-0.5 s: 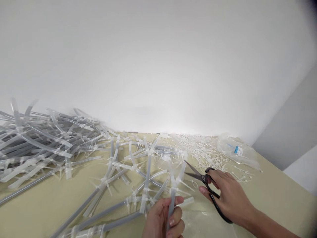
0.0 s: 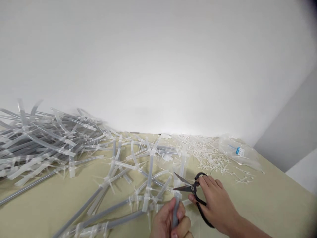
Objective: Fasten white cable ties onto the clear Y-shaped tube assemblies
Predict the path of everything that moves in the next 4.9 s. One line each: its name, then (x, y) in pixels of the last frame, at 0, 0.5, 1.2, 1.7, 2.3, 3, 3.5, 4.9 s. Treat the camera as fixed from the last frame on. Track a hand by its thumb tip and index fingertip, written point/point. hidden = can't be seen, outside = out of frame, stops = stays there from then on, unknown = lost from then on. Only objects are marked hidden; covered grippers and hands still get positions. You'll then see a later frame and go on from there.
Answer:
black scissors: (194, 190) (191, 189) (189, 189) (188, 189) (191, 187) (191, 175) (178, 184) (172, 188)
clear Y-shaped tube assembly: (177, 200) (178, 205) (173, 200) (169, 198) (158, 190) (154, 187) (153, 192) (150, 193)
left hand: (176, 200)/(178, 220) (177, 202)/(183, 223) (177, 202)/(182, 217) (169, 195)/(177, 210) (160, 192)/(161, 208) (155, 189)/(156, 208) (154, 190)/(157, 209) (151, 187)/(155, 201)
right hand: (193, 194)/(196, 188) (190, 195)/(193, 189) (190, 195)/(194, 193) (191, 190)/(193, 196) (187, 193)/(190, 190) (192, 189)/(197, 175) (177, 194)/(183, 188) (178, 191)/(176, 194)

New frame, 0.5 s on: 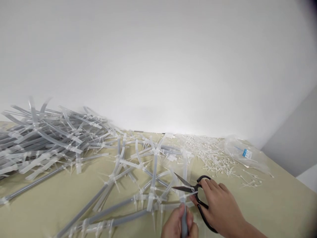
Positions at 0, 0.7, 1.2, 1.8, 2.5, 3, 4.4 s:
black scissors: (196, 190) (195, 190) (193, 190) (196, 188) (197, 176) (184, 184) (176, 188)
clear Y-shaped tube assembly: (184, 206) (179, 201) (174, 198) (164, 189) (160, 187) (159, 191) (156, 192)
left hand: (183, 203)/(189, 225) (184, 203)/(188, 219) (175, 195)/(182, 211) (165, 192)/(167, 208) (161, 189)/(162, 208) (160, 189)/(163, 209) (157, 187)/(160, 201)
right hand: (196, 196)/(198, 190) (195, 196)/(199, 194) (196, 192)/(198, 197) (192, 194)/(195, 191) (198, 190)/(203, 176) (183, 194)/(189, 189) (183, 192)/(181, 194)

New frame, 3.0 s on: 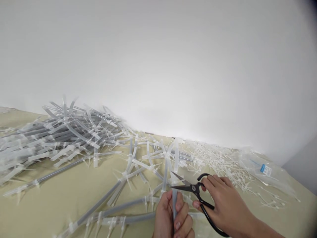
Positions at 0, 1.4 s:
black scissors: (197, 190) (187, 193)
left hand: (176, 191)/(179, 211) (170, 189)/(174, 203)
right hand: (196, 200)/(203, 196) (195, 199)/(192, 201)

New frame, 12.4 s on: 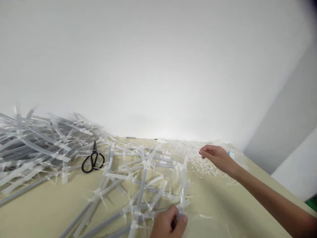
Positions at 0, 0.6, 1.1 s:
clear Y-shaped tube assembly: (181, 204) (180, 211) (179, 207)
left hand: (185, 215)/(177, 227) (185, 209)/(180, 228) (183, 205)/(181, 224)
right hand: (201, 152)/(200, 156) (230, 198)/(231, 205) outside

